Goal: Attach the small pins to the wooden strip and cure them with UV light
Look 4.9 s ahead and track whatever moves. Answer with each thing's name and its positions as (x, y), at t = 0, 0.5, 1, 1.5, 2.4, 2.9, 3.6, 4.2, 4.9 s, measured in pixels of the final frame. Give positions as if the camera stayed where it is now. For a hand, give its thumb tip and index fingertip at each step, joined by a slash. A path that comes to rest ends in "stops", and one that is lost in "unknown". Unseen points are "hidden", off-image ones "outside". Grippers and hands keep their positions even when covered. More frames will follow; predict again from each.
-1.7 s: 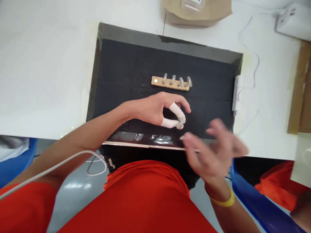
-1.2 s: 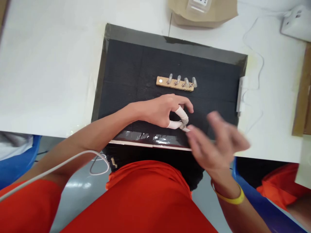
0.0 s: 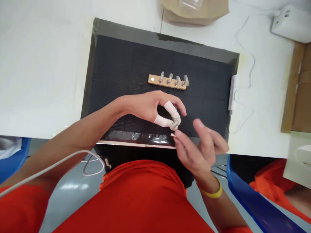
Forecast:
gray nail tip on small stand: (175, 124) (175, 125) (175, 125) (175, 124) (181, 118) (181, 115) (182, 114) stops
small silver stick: (173, 135) (176, 136) (181, 131) (199, 121) (195, 125) (162, 139) (183, 127) (203, 108) (181, 120)
left hand: (170, 125)/(178, 129) (172, 126)/(177, 129) (171, 125)/(177, 130) (171, 125)/(175, 130) (177, 118)/(182, 122) (179, 115)/(183, 117) (179, 115)/(182, 116) (178, 110)/(183, 111) (177, 110)/(182, 112)
right hand: (182, 132)/(179, 127) (184, 133)/(181, 128) (187, 131)/(185, 125) (195, 128)/(192, 123) (191, 131)/(190, 126) (172, 134)/(170, 130) (178, 134)/(176, 129) (197, 116)/(197, 109) (188, 119)/(186, 114)

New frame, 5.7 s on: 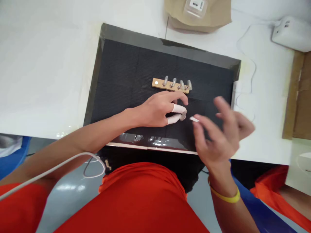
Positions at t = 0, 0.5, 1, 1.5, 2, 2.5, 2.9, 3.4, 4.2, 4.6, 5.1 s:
gray nail tip on small stand: (183, 116) (159, 93) (156, 80) (155, 83) (156, 84) (157, 82) (156, 80) stops
small silver stick: (194, 120) (209, 128) (209, 126) (205, 104) (201, 84) (197, 80) stops
left hand: (179, 113)/(182, 115) (158, 94)/(161, 94) (156, 83)/(158, 83) (155, 90)/(156, 85) (155, 87)/(156, 83) (155, 83)/(158, 82) (157, 82)/(157, 81) (158, 81)/(157, 81) (158, 91)/(161, 71) (159, 97)/(161, 62) (160, 87)/(159, 61)
right hand: (192, 125)/(192, 119) (206, 130)/(208, 123) (206, 127)/(207, 122) (204, 106)/(202, 104) (202, 84)/(199, 84) (197, 81)/(193, 78) (241, 83)/(240, 70) (253, 92)/(236, 81) (251, 83)/(236, 78) (227, 85)/(236, 77) (229, 84)/(236, 73)

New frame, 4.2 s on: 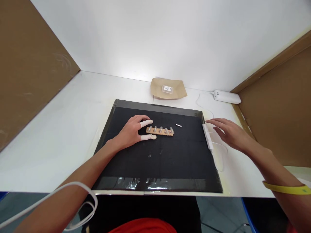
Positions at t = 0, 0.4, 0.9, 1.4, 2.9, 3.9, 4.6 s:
white corded UV light pen: (208, 137) (208, 137) (207, 136) (210, 141) (200, 143) hidden hidden
left hand: (153, 136)/(154, 122) (153, 140)/(153, 118) (153, 133)/(152, 117) (153, 133)/(152, 118) (153, 133)/(153, 116) (154, 136)/(156, 128) (154, 131)/(154, 131)
right hand: (214, 127)/(205, 123) (201, 127)/(206, 121) (201, 127)/(204, 119) (202, 141)/(197, 136) (192, 144)/(183, 137) (183, 123)/(183, 129) (175, 122)/(174, 125)

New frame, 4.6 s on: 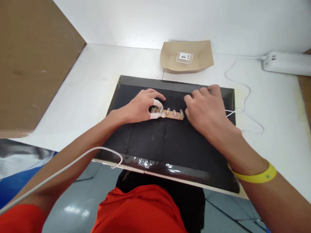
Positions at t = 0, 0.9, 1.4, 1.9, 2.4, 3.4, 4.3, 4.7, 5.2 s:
gray nail tip on small stand: (161, 112) (162, 111) (162, 111) (152, 133) (175, 140) (180, 141) (199, 146) (194, 146) (194, 144)
small silver stick: hidden (196, 100) (194, 106) (199, 123) (206, 157) (212, 160) (224, 152) (254, 153) (210, 159)
left hand: (160, 113)/(160, 112) (156, 112)/(160, 111) (154, 111)/(158, 112) (154, 132)/(150, 131) (175, 137)/(174, 135) (175, 141)/(176, 138) (192, 146)/(197, 147) (189, 148)/(192, 150) (190, 145)/(192, 145)
right hand: (187, 103)/(186, 106) (198, 100)/(194, 103) (197, 106)/(193, 107) (201, 123)/(200, 121) (205, 158)/(207, 153) (212, 161)/(214, 159) (224, 152)/(222, 147) (246, 161)/(238, 149) (217, 158)/(211, 151)

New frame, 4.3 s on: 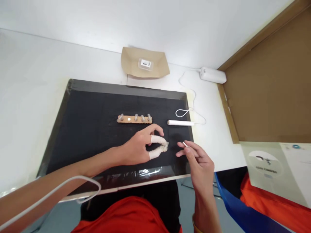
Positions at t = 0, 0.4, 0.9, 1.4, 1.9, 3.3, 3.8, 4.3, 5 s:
small silver stick: (186, 145) (201, 142) (176, 155) (159, 161) (166, 159) (173, 157) (185, 152) (169, 164) (172, 158)
right hand: (185, 145)/(184, 141) (198, 149)/(192, 142) (180, 153)/(175, 148) (167, 156)/(162, 153) (171, 157)/(168, 153) (172, 156)/(171, 156) (179, 155)/(176, 155) (169, 159)/(167, 160) (171, 159)/(168, 159)

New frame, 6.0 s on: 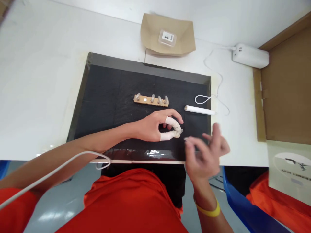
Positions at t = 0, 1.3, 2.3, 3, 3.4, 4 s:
gray nail tip on small stand: (179, 133) (179, 132) (179, 132) (169, 128) (143, 99) (147, 99)
small silver stick: (187, 139) (184, 140) (200, 133) (220, 134) (221, 135) (217, 136)
left hand: (176, 135)/(177, 136) (176, 135)/(178, 136) (175, 135)/(177, 136) (164, 128)/(167, 130) (139, 99)/(142, 100) (143, 99)/(145, 100)
right hand: (186, 143)/(184, 138) (187, 139)/(187, 136) (194, 139)/(197, 133) (217, 137)/(217, 133) (221, 136)/(222, 132) (218, 137)/(217, 133)

